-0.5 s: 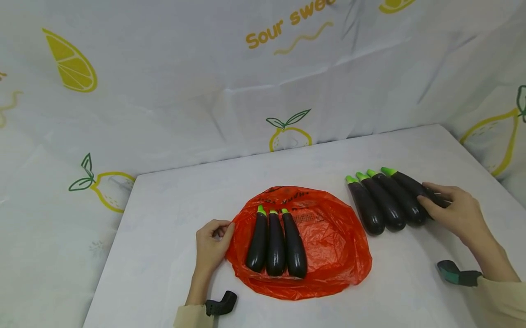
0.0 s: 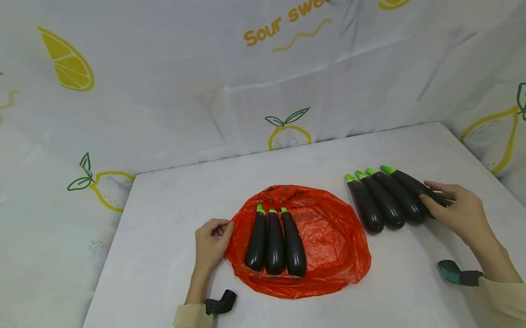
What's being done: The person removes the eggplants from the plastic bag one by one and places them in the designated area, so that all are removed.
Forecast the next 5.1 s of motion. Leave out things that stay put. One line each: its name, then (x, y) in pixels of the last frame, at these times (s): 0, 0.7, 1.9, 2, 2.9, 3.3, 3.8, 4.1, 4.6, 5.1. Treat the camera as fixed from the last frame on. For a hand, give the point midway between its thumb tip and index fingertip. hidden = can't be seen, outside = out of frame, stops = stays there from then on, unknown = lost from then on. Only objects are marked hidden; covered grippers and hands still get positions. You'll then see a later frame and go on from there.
right hand: (433, 191) (431, 189) (402, 194) (397, 195) (356, 210) (342, 217) (323, 225) (311, 233) (299, 240) (299, 243)

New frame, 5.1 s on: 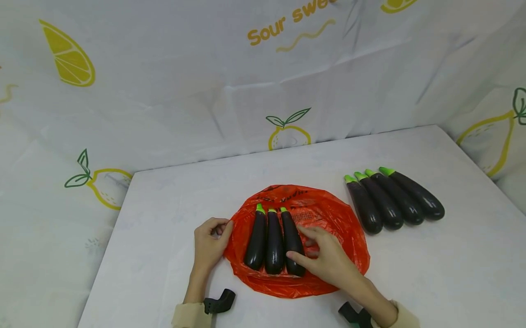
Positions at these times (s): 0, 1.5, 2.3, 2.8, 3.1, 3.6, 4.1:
dark purple eggplant with green stem: (293, 242) (292, 242) (296, 239) (304, 233) (311, 229) (320, 224) (327, 219)
right hand: (298, 242) (295, 242) (299, 240) (308, 234) (315, 230) (326, 226) (333, 222)

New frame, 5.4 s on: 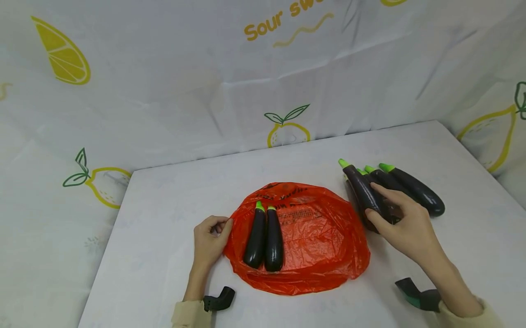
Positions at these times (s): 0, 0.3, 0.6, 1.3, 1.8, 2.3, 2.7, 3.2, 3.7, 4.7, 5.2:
dark purple eggplant with green stem: (364, 194) (382, 186) (397, 180) (432, 173) (451, 170) (449, 173) (438, 173) (432, 176) (427, 179) stops
right hand: (377, 200) (397, 191) (412, 186) (449, 175) (466, 173) (467, 175) (455, 176) (450, 179) (447, 180) (448, 181) (441, 181)

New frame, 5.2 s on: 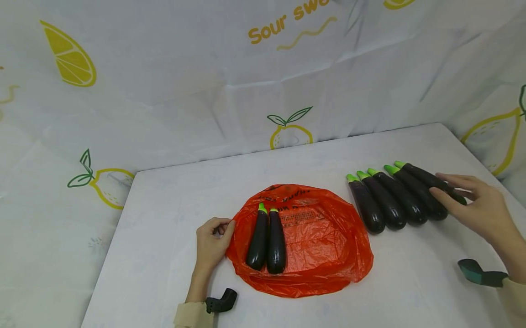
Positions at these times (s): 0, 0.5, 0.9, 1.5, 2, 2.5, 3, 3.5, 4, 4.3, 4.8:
right hand: (445, 184) (427, 188) (408, 194) (382, 201) (366, 206) (349, 211) (336, 215) (317, 224) (299, 231) (288, 237) (279, 240)

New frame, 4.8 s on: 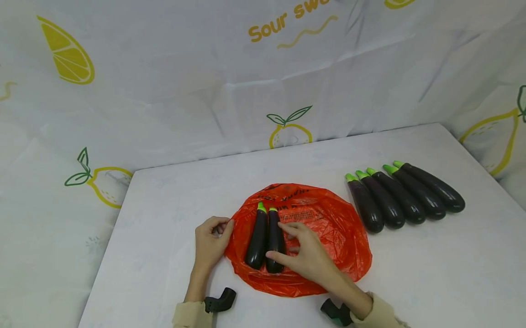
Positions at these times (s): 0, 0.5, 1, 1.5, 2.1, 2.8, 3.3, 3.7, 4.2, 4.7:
dark purple eggplant with green stem: (275, 241) (275, 240) (276, 241) (276, 240) (278, 237) (286, 233) (296, 229) (306, 228) (321, 226) (338, 227)
right hand: (278, 239) (277, 239) (278, 239) (279, 239) (282, 237) (291, 232) (300, 230) (311, 229) (326, 228) (343, 232)

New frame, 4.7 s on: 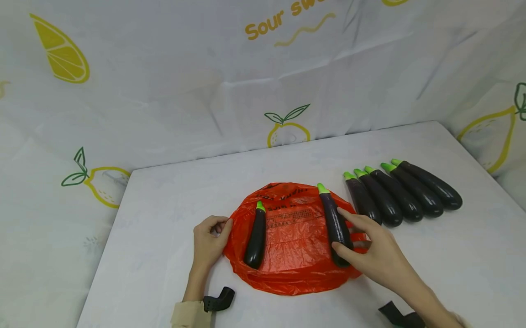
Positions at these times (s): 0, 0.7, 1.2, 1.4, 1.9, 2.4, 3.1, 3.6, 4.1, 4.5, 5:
dark purple eggplant with green stem: (336, 226) (363, 237) (383, 250) (391, 255) (404, 271) (408, 277) (405, 274) (404, 271) (402, 267) stops
right hand: (342, 231) (369, 242) (389, 253) (397, 258) (409, 276) (413, 284) (409, 277) (408, 275) (409, 271) (409, 269) (409, 262)

